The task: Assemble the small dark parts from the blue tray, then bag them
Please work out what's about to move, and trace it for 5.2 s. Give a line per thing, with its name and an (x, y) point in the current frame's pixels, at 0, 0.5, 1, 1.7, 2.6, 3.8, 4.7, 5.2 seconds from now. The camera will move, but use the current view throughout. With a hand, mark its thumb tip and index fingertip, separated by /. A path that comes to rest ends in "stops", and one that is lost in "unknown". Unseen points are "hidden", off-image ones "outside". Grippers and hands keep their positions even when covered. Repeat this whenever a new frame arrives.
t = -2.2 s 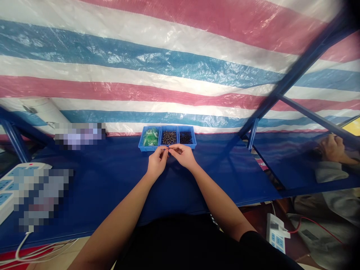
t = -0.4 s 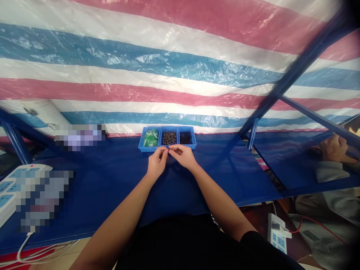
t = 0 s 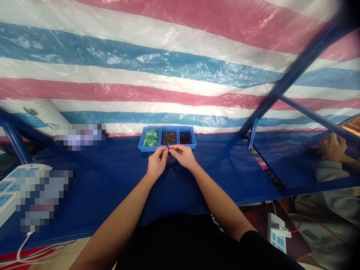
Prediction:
small black screw assembly: (168, 149) (168, 149) (165, 148) (158, 147) (169, 149) stops
left hand: (168, 152)/(168, 150) (167, 152)/(168, 151) (164, 150)/(165, 150) (158, 148)/(160, 149) (168, 152)/(168, 149) stops
right hand: (170, 151)/(169, 148) (170, 151)/(169, 148) (171, 150)/(171, 149) (167, 158)/(162, 155) (172, 151)/(169, 150) stops

